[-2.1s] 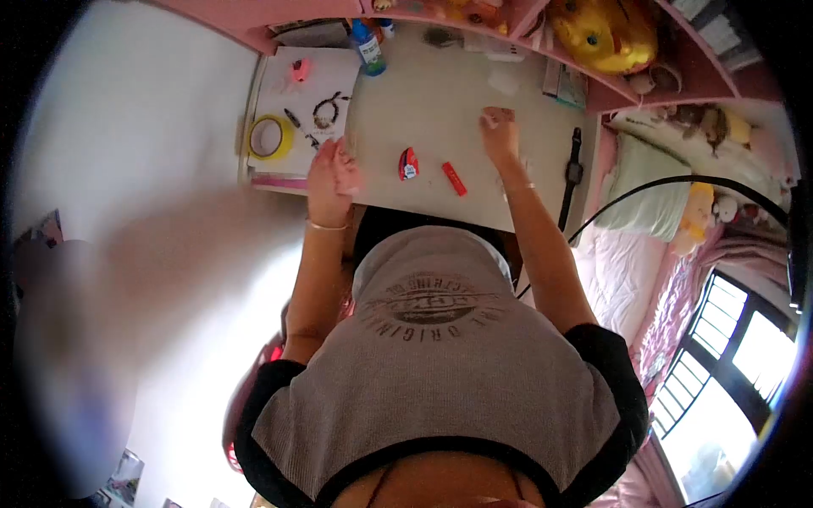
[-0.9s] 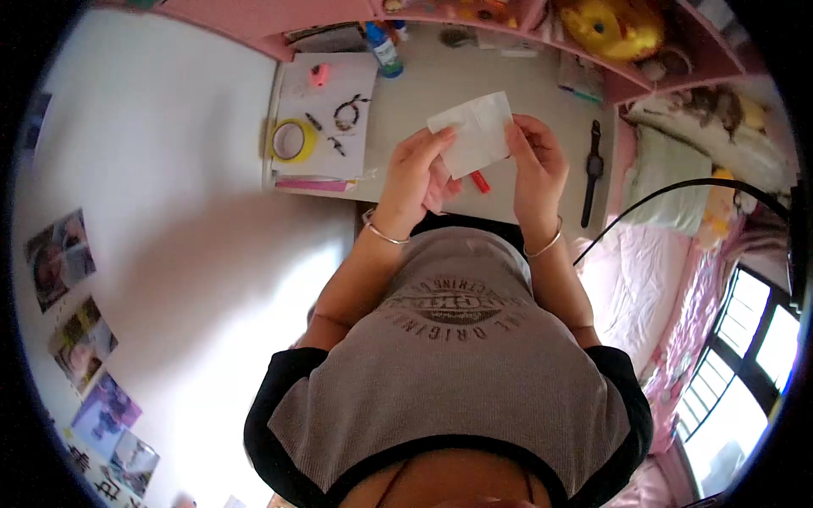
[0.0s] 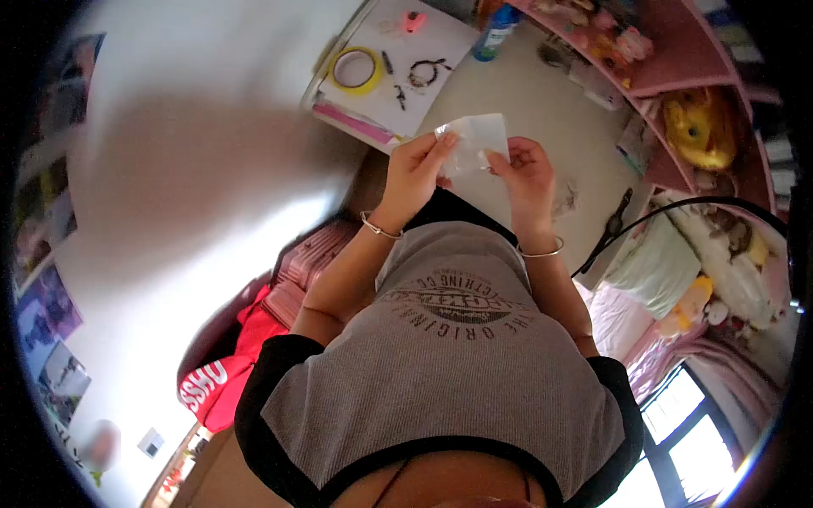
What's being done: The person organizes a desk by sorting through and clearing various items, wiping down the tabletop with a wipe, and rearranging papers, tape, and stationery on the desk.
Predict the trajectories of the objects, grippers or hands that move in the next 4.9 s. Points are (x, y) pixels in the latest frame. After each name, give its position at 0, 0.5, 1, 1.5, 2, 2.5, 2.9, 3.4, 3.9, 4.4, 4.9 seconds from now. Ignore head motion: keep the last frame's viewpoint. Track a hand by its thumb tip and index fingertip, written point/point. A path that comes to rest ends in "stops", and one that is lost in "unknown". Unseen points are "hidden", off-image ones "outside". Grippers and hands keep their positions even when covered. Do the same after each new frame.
white wrapper packet: (473, 142) (387, 161) (378, 170) (427, 172) (414, 201) (401, 184) (445, 244) (385, 280) (337, 309) (346, 302) (355, 295)
left hand: (451, 138)/(458, 149) (346, 143)/(389, 130) (356, 143)/(368, 156) (446, 155)/(450, 171) (445, 170)/(433, 186) (412, 160)/(410, 174) (449, 213)/(464, 224) (384, 274)/(392, 293) (323, 277)/(326, 299) (327, 258)/(324, 278) (351, 265)/(348, 286)
right hand: (495, 156)/(502, 144) (415, 164)/(410, 157) (387, 199)/(372, 178) (412, 204)/(415, 193) (456, 172)/(470, 168) (461, 182)/(467, 167) (461, 274)/(466, 259) (401, 327)/(394, 319) (387, 295)/(386, 292) (418, 251)/(419, 247) (512, 194)/(529, 189)

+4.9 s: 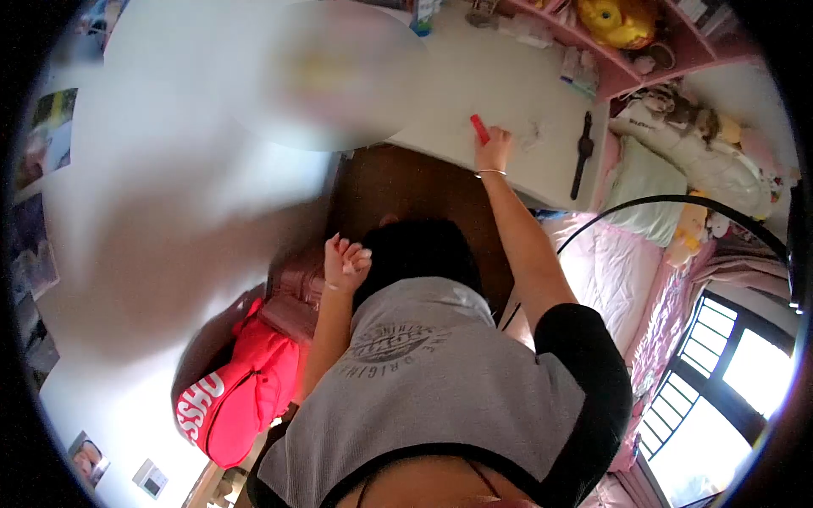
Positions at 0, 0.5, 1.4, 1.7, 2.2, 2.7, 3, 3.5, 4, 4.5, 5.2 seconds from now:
white wrapper packet: (348, 264) (354, 265) (383, 156) (384, 118) (386, 129) (386, 130) (389, 123) hidden hidden hidden hidden
slim red case: (480, 128) (479, 122) (628, 69) (618, 62) (618, 60) (617, 60) (621, 62) (653, 62) (652, 2) outside outside
left hand: (338, 234)/(339, 256) (340, 236)/(344, 256) (387, 126)/(381, 141) (387, 88)/(381, 101) (391, 99)/(386, 112) (390, 101)/(386, 114) (395, 96)/(389, 109) (401, 108)/(397, 122) (418, 113)/(413, 129) (409, 110)/(406, 123) (406, 106)/(402, 119)
right hand: (478, 136)/(492, 127) (480, 125)/(492, 115) (630, 76)/(636, 78) (618, 61)/(620, 67) (625, 64)/(623, 70) (621, 61)/(620, 70) (627, 69)/(625, 77) (654, 80)/(658, 90) (659, 30)/(673, 34) outside outside

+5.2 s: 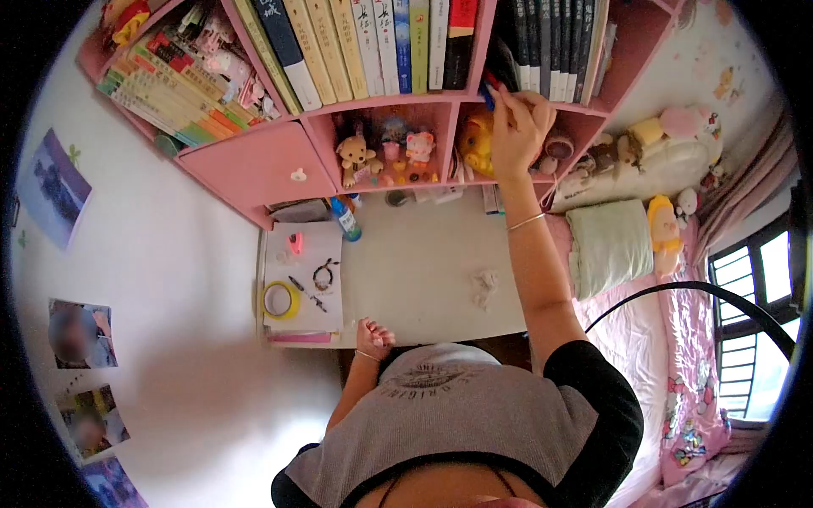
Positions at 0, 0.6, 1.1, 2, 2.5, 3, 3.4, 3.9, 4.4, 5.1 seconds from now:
slim red case: (492, 83) hidden hidden hidden hidden hidden hidden hidden hidden (368, 34)
crumpled wet wipe: (484, 288) (484, 288) (484, 288) (484, 288) (487, 291) (480, 278) (481, 275) (483, 269) (484, 265) hidden
teal wipes packet: (509, 202) (509, 202) (509, 202) (509, 202) (509, 202) (509, 202) (509, 202) (509, 202) (502, 209) (494, 218)
white and blue flat box: hidden hidden hidden hidden hidden hidden hidden (498, 197) (481, 202) (459, 209)
left hand: (368, 316)/(369, 330) (375, 336)/(376, 353) (374, 410)/(385, 426) (349, 344)/(364, 344) (359, 304)/(349, 301) (385, 383)/(380, 383) (369, 401)/(369, 401) (462, 264)/(458, 251) (521, 218)/(519, 201) (477, 232)/(485, 227)
right hand: (499, 98)/(502, 92) (502, 210)/(501, 201) (436, 376)/(434, 372) (487, 295)/(495, 278) (482, 305)/(492, 288) (468, 291)/(475, 274) (474, 294)/(477, 273) (477, 287)/(481, 267) (480, 280)/(485, 263) (493, 269)/(503, 256)

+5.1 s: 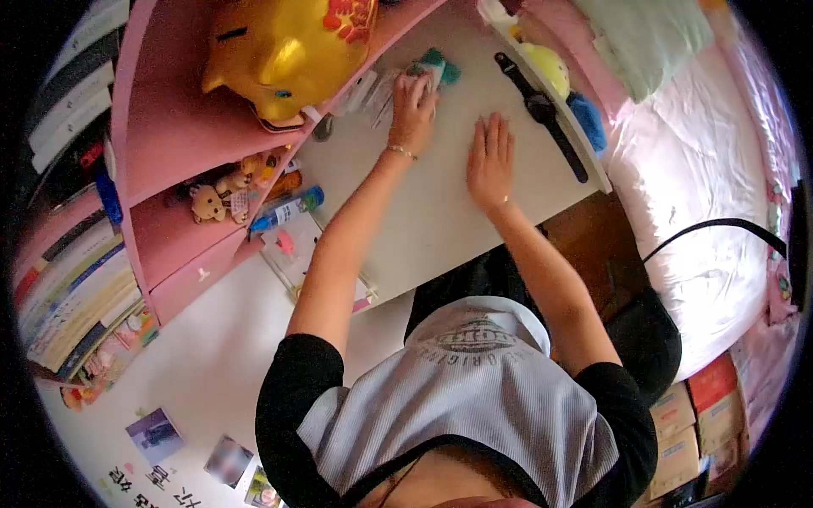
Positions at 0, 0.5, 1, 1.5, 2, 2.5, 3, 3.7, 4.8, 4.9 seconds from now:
crumpled wet wipe: hidden hidden (392, 53) (401, 54) (410, 56) (414, 64) (407, 79) (396, 71) (421, 64) (414, 68)
teal wipes packet: (441, 69) (417, 150) stops
bag of cotton swabs: (420, 76) (393, 157) (390, 164) stops
white and blue flat box: (381, 99) (357, 166) stops
white power strip: (351, 93) (351, 93) (351, 93) (351, 93) (375, 102) (359, 110) (358, 111) (357, 116) (364, 110) (366, 108)
left hand: (428, 107)/(434, 94) (404, 194)/(405, 180) (407, 201)/(401, 187) (381, 133)/(360, 109) (381, 105)/(369, 81) (361, 140)/(334, 88) (360, 132)/(336, 84) (360, 135)/(340, 86) (359, 132)/(345, 92) (363, 132)/(348, 94)
right hand: (477, 149)/(482, 122) (422, 19)/outside (408, 71)/(392, 64) (387, 36)/(376, 27) (422, 66)/(402, 55) (421, 66)/(405, 57) (402, 74)/(396, 68) (390, 77)/(386, 74) (434, 75)/(416, 68) (425, 80)/(410, 72)

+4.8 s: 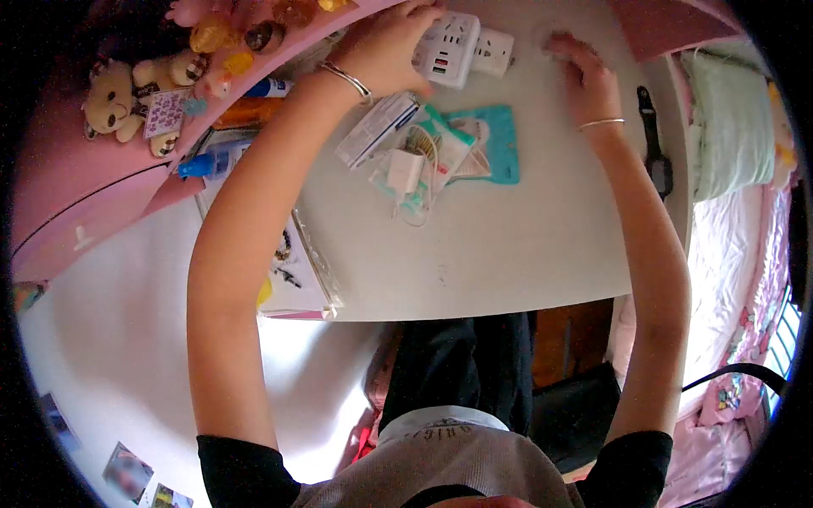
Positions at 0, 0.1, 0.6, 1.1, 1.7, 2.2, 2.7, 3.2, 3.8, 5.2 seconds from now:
crumpled wet wipe: (549, 41) (543, 39) (509, 76) (494, 61) (504, 59) (551, 47) hidden hidden hidden (544, 89)
white power strip: (455, 50) (456, 49) (457, 42) (455, 44) (459, 41) (464, 39) (321, 50) (331, 40) (345, 32) (439, 7)
left hand: (426, 76)/(442, 8) (433, 81)/(439, 14) (439, 82)/(443, 13) (436, 74)/(438, 5) (439, 79)/(438, 6) (442, 76)/outside (331, 66)/(295, 31) (348, 53)/(318, 19) (366, 48)/(330, 12) (472, 32)/outside
right hand: (567, 63)/(552, 41) (559, 63)/(549, 40) (522, 114)/(504, 89) (515, 91)/(500, 74) (528, 96)/(511, 81) (558, 86)/(545, 48) outside (385, 11)/outside (422, 6)/outside (564, 112)/(549, 104)

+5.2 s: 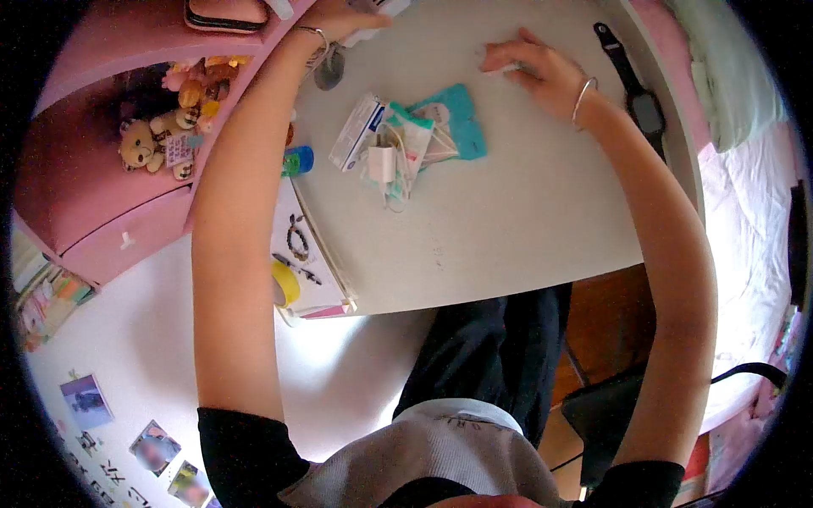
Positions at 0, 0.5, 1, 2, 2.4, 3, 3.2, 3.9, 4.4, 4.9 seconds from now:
crumpled wet wipe: (486, 56) (516, 85) (522, 72) (345, 56) (389, 67) (505, 145) (492, 202) (518, 156) (522, 177) (528, 212)
teal wipes packet: (452, 124) (452, 124) (452, 124) (452, 124) (452, 124) (452, 124) (452, 124) (452, 124) (449, 124) (398, 108)
bag of cotton swabs: (409, 138) (409, 138) (409, 138) (409, 138) (409, 138) (409, 138) (409, 138) (415, 145) (413, 120) (365, 111)
white power strip: (375, 15) (365, 13) (357, 26) stops
left hand: (402, 27)/outside (381, 34)/outside (344, 82)/(334, 70) (363, 235)/(360, 227) (357, 228)/(354, 219) (402, 185)/(372, 153) (430, 182)/(375, 122) (433, 134)/(407, 92) (419, 143)/(393, 128) (367, 103)/(382, 97)
right hand: (517, 72)/(494, 68) (542, 103)/(519, 93) (540, 93)/(513, 68) (373, 56)/(358, 51) (423, 64)/(397, 64) (537, 180)/(501, 160) (528, 219)/(492, 205) (516, 209)/(502, 171) (452, 110)/(459, 79) (459, 146)/(446, 130)

